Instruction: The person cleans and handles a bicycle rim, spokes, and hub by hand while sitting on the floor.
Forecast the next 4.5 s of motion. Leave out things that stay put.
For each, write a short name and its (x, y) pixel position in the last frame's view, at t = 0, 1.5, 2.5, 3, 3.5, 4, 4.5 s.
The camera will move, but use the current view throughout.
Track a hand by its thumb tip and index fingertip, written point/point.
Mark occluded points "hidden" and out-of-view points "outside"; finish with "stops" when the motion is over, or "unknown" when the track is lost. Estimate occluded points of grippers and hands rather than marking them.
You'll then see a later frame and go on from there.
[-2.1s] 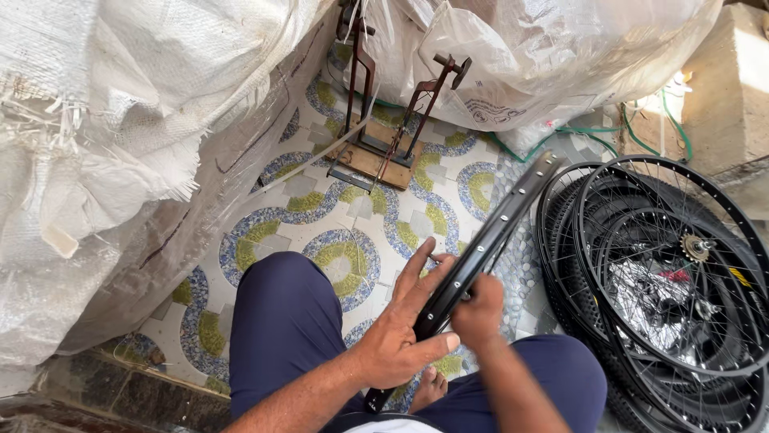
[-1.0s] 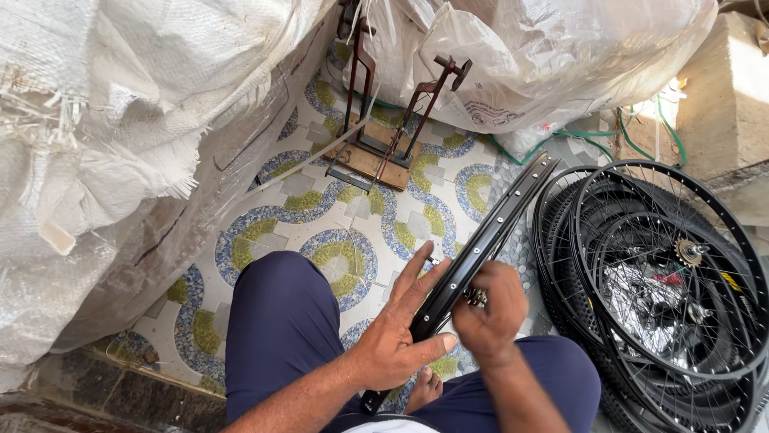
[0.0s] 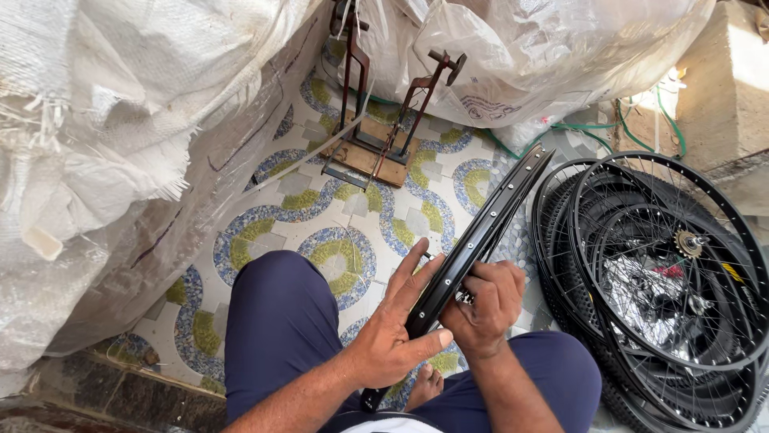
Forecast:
left hand: (448, 336)/(438, 258) (439, 332)/(431, 250) (450, 336)/(437, 255) (449, 335)/(437, 257) (448, 337)/(437, 259) (455, 277)/(444, 201) (457, 328)/(450, 250)
right hand: (448, 283)/(465, 280) (450, 286)/(448, 272) (446, 293)/(460, 278) (446, 313)/(433, 282) (449, 295)/(450, 279) (459, 290)/(461, 276) (473, 291)/(460, 267)

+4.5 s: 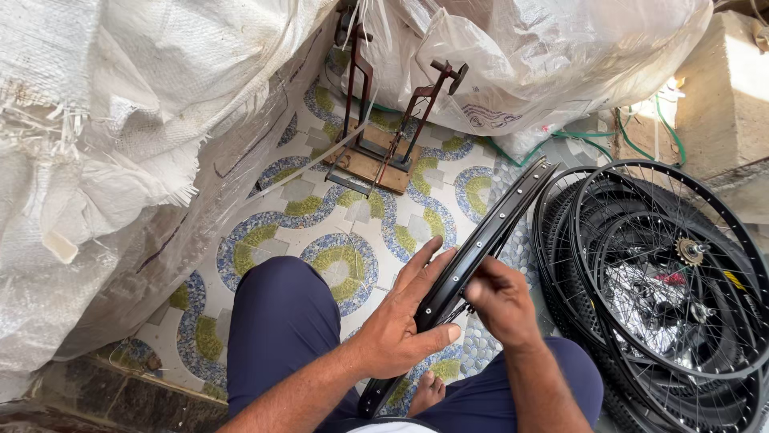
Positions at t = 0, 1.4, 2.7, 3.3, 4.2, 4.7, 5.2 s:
left hand: (457, 330)/(449, 252) (463, 341)/(457, 262) (460, 345)/(453, 266) (480, 291)/(465, 205) (451, 340)/(442, 264) stops
right hand: (472, 293)/(459, 270) (457, 277)/(476, 288) (463, 320)/(448, 283) (461, 280)/(451, 273) (451, 292)/(464, 283) (462, 287)/(448, 267) (452, 298)/(455, 283)

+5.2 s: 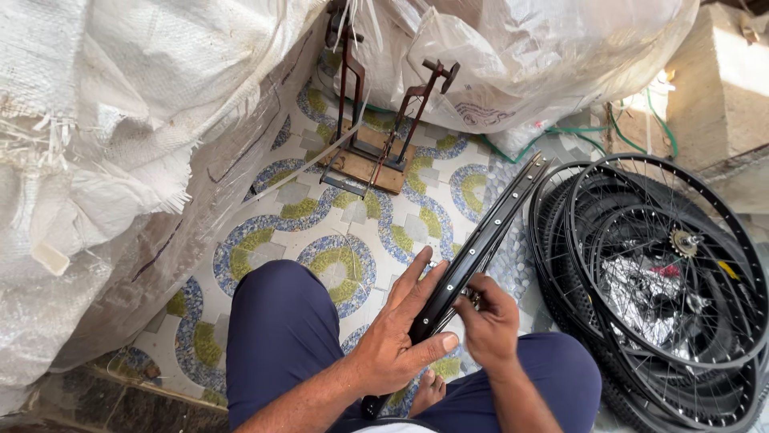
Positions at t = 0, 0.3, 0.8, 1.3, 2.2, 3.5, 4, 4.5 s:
right hand: (453, 299)/(455, 284) (457, 307)/(450, 279) (456, 291)/(452, 274) (451, 297)/(461, 284) (459, 296)/(447, 275) (458, 294)/(460, 269) (446, 285)/(465, 262) (448, 273)/(467, 282)

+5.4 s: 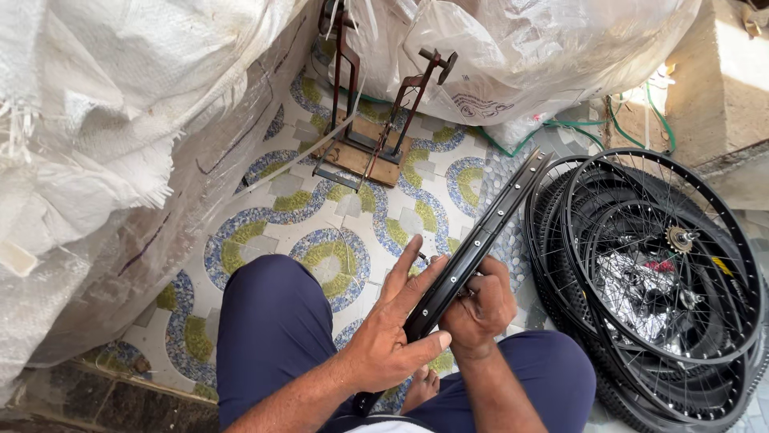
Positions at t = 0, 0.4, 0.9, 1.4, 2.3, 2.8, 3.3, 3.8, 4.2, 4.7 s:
left hand: (444, 338)/(441, 259) (447, 346)/(445, 265) (442, 344)/(439, 265) (441, 330)/(432, 246) (432, 336)/(421, 246) (435, 334)/(424, 249) (486, 267)/(463, 181) (440, 324)/(437, 242) (452, 328)/(439, 245) (454, 329)/(440, 246)
right hand: (449, 271)/(469, 285) (468, 303)/(452, 273) (436, 287)/(430, 258) (442, 299)/(439, 275) (445, 290)/(442, 263) (448, 283)/(446, 267) (441, 289)/(440, 282) (447, 301)/(454, 282) (437, 286)/(457, 285) (457, 296)/(468, 263)

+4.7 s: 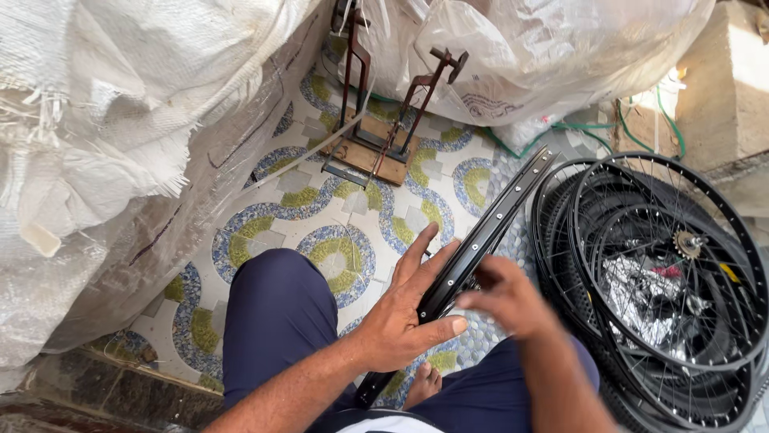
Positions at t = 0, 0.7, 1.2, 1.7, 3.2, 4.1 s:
left hand: (464, 326)/(451, 243) (463, 325)/(453, 245) (468, 333)/(462, 251) stops
right hand: (463, 295)/(475, 263) (456, 311)/(449, 289) (456, 304)/(466, 288) (465, 293)/(477, 277) (471, 288)/(455, 265) (463, 283)/(477, 279)

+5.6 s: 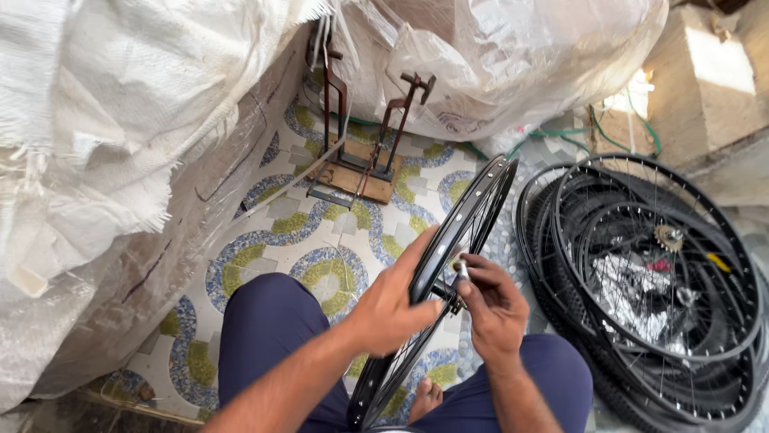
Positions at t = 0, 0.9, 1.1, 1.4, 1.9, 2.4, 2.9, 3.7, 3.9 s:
left hand: (435, 306)/(430, 226) (439, 349)/(427, 271) (444, 353)/(435, 273) (445, 352)/(434, 274) (443, 347)/(431, 270) (440, 343)/(427, 269) (445, 347)/(433, 269) stops
right hand: (464, 287)/(470, 273) (451, 305)/(447, 290) (458, 311)/(433, 294) (445, 308)/(447, 282) (451, 312)/(431, 289) (455, 321)/(456, 299) (445, 308)/(457, 291) (442, 319)/(440, 290) (433, 300)/(454, 300)

